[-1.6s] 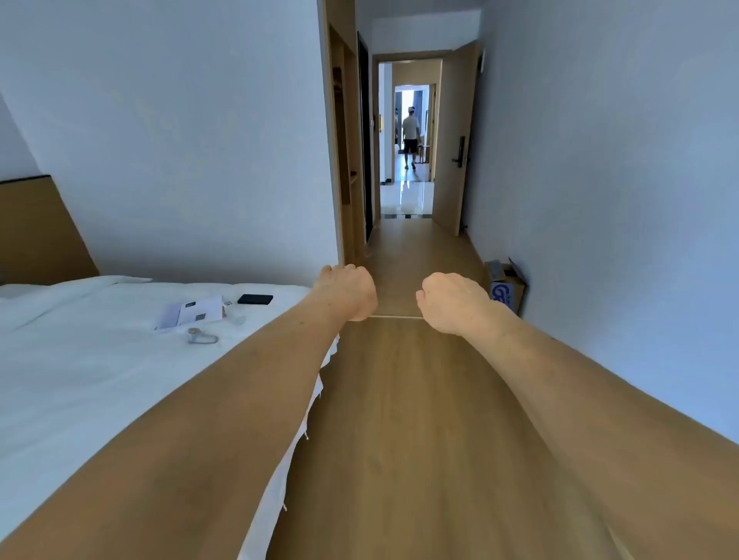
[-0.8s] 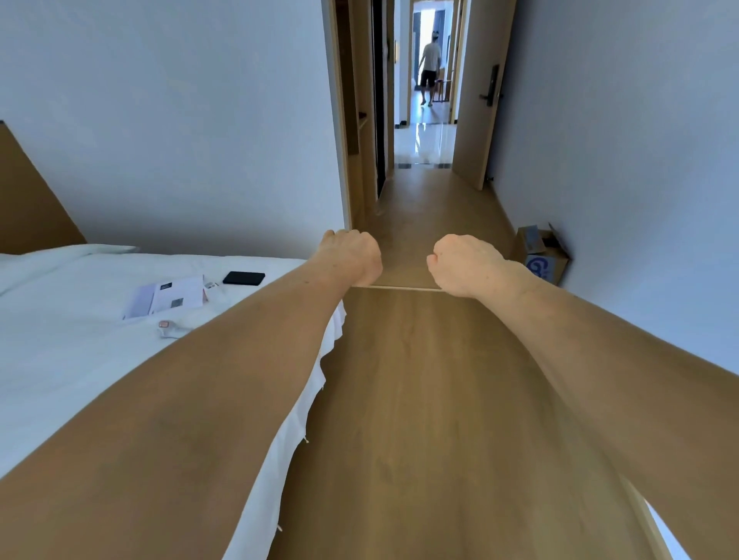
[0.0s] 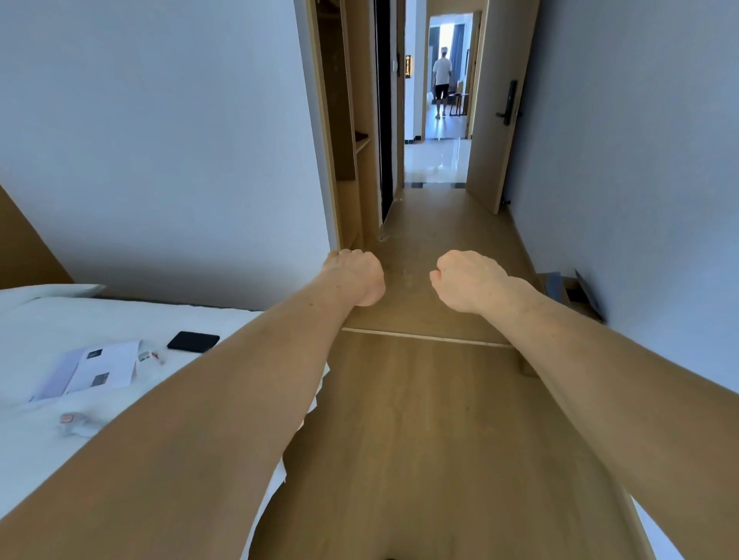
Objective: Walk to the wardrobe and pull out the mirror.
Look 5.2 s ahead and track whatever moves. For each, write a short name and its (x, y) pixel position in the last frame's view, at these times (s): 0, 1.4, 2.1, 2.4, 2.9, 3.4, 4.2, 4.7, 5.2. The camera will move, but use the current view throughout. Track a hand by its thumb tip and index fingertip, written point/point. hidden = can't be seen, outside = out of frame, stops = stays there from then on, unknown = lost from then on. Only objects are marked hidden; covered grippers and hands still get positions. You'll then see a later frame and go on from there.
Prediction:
left hand: (365, 272)/(365, 271) (404, 152)/(402, 151) (409, 139)/(406, 136) (406, 127)/(403, 125) (397, 122)/(393, 120) (397, 113)/(391, 113) (385, 110)/(379, 110) (364, 107)/(358, 105) (354, 109)/(347, 108)
right hand: (440, 269)/(444, 282) (439, 142)/(441, 146) (438, 133)/(440, 135) (434, 123)/(436, 126) (423, 117)/(425, 120) (416, 109)/(420, 112) (403, 106)/(408, 106) (380, 103)/(380, 105) (366, 103)/(367, 105)

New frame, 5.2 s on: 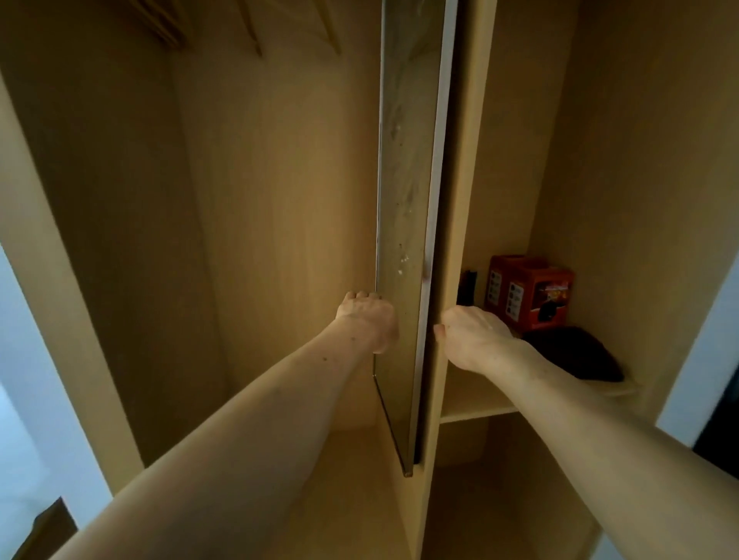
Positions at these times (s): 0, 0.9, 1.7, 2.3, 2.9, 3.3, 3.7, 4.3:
tall framed mirror: (408, 202) (408, 202) (408, 202) (407, 216) (410, 213) (423, 227) (436, 236) (457, 232)
left hand: (375, 325)/(376, 307) (405, 307)/(388, 300) (379, 315)/(362, 309) (382, 324)/(367, 318) (395, 326)/(380, 319) (403, 333)/(387, 326) (405, 344)/(395, 339) (414, 343)/(397, 334)
right hand: (440, 327)/(442, 336) (441, 300)/(441, 307) (420, 282)/(428, 290) (418, 291)/(422, 296) (425, 303)/(432, 301) (449, 324)/(455, 322) (466, 344)/(471, 336) (506, 369)/(505, 344)

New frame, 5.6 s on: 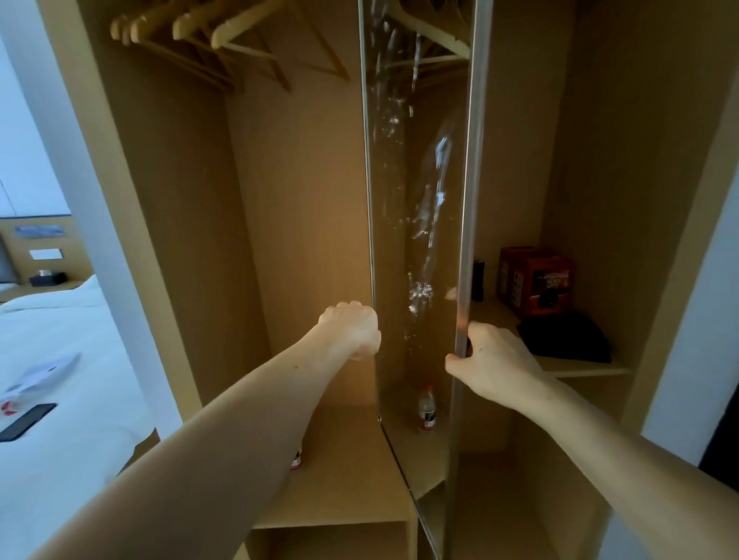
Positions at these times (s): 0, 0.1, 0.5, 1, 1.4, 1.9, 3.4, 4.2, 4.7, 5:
tall framed mirror: (419, 219) (419, 226) (428, 215) (432, 212) (424, 212) (414, 209) (409, 212) (406, 217) stops
left hand: (374, 326)/(364, 319) (370, 331)/(359, 321) (373, 342)/(361, 338) (387, 310)/(373, 306) (351, 317)/(334, 313) (316, 324)/(303, 318) (307, 306)/(301, 302) (315, 295)/(310, 293) (313, 294)/(308, 291) (319, 297)/(310, 299)
right hand: (442, 354)/(450, 336) (444, 351)/(452, 333) (492, 341)/(495, 342) (517, 322)/(520, 320) (521, 314)/(516, 309) (517, 301)/(514, 296) (504, 289)/(505, 279) (494, 279)/(494, 272) (491, 277)/(493, 271) (499, 284)/(499, 280)

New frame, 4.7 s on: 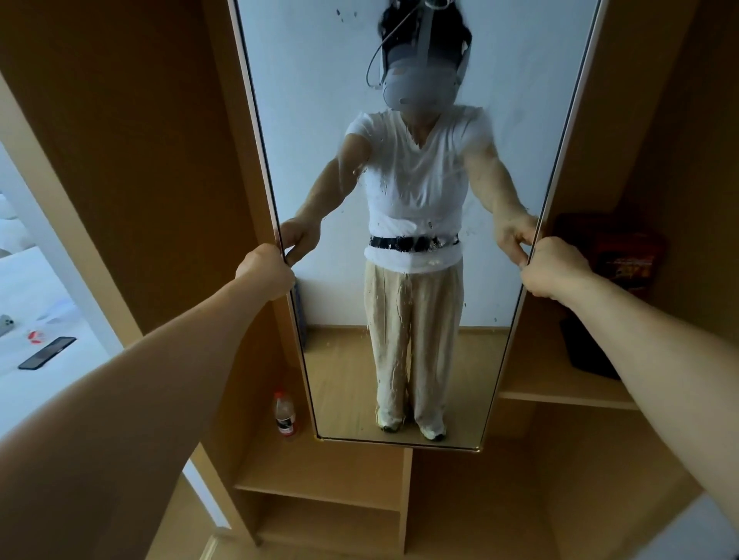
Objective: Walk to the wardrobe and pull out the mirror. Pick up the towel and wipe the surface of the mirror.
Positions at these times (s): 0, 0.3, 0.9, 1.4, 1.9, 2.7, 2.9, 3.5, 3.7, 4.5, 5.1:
tall framed mirror: (410, 167) (415, 147) stops
dark brown towel: (592, 349) (592, 349) (592, 349) (592, 349) (592, 349) (592, 349) (592, 349) (643, 346) (649, 357) (600, 480) (443, 462)
left hand: (276, 272)/(273, 267) (279, 278)/(271, 279) (376, 309)/(372, 309) (549, 346)/(537, 339) (643, 345)/(627, 323) (602, 366)/(607, 338) (593, 373)/(605, 340) (602, 374)/(604, 366) (601, 377)/(606, 376) (526, 419)/(532, 414) (427, 409)/(434, 398)
right hand: (533, 270)/(538, 259) (542, 284)/(544, 275) (572, 352)/(564, 333) (698, 397)/(682, 385) outside/(727, 361) (686, 382)/(659, 342) (680, 390)/(651, 352) (678, 377)/(663, 379) (682, 386)/(671, 385) (637, 401)/(629, 399) (453, 343)/(449, 341)

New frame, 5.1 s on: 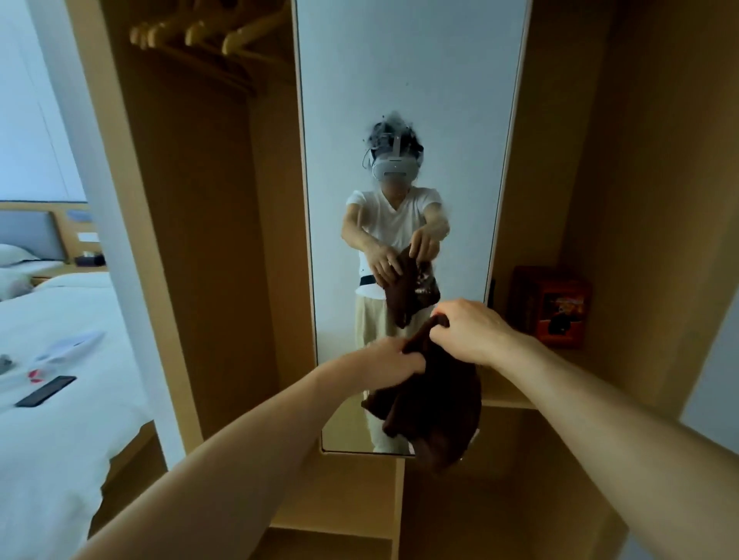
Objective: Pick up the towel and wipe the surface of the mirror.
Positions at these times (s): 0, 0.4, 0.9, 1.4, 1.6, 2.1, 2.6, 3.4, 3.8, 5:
dark brown towel: (430, 398) (427, 352) (423, 317) (430, 269) (423, 277) (385, 194) (404, 91) (406, 67) (416, 61) (461, 3)
left hand: (419, 364)/(423, 364) (434, 303)/(423, 314) (415, 253)/(424, 256) (429, 192)/(416, 213) (416, 185)/(409, 222) (369, 125)/(371, 147) (347, 141)/(353, 150) (352, 36)/(347, 12) (401, 73)/(398, 38) (449, 14)/outside
right hand: (433, 323)/(431, 325) (422, 277)/(416, 267) (429, 263)/(425, 259) (440, 194)/(430, 222) (429, 189)/(426, 211) (381, 104)/(365, 138) (382, 52)/(388, 53) (397, 52)/(408, 38) (396, 47)/(401, 16) outside

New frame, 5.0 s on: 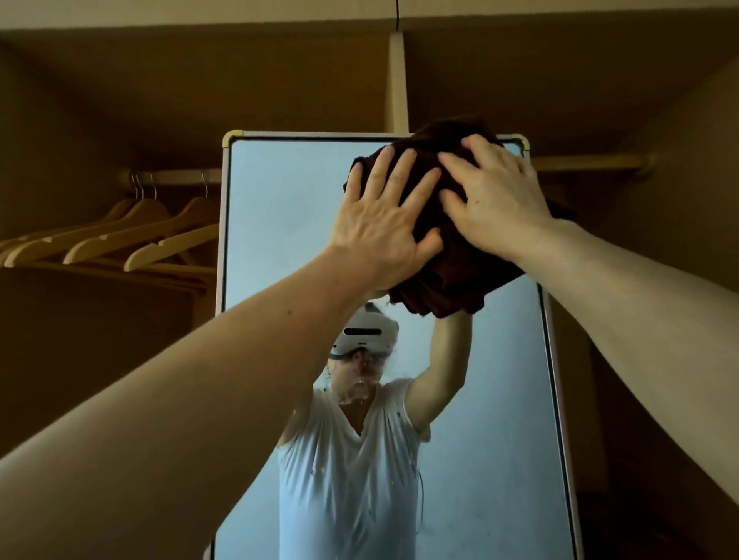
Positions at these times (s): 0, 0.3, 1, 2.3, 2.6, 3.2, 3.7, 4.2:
dark brown towel: (445, 214) (444, 244) (471, 245) (389, 274) (402, 409) (451, 224) (458, 359) (473, 229)
left hand: (438, 227)/(436, 163) (444, 250)/(435, 196) (473, 245)/(466, 184) (395, 273)/(385, 213) (406, 432)/(397, 355) (459, 231)/(453, 164) (457, 371)/(457, 303) (483, 229)/(481, 165)
right hand: (441, 186)/(441, 149) (444, 220)/(447, 181) (476, 210)/(482, 178) (401, 237)/(391, 199) (420, 386)/(413, 343) (465, 202)/(459, 152) (470, 347)/(474, 290) (485, 202)/(484, 153)

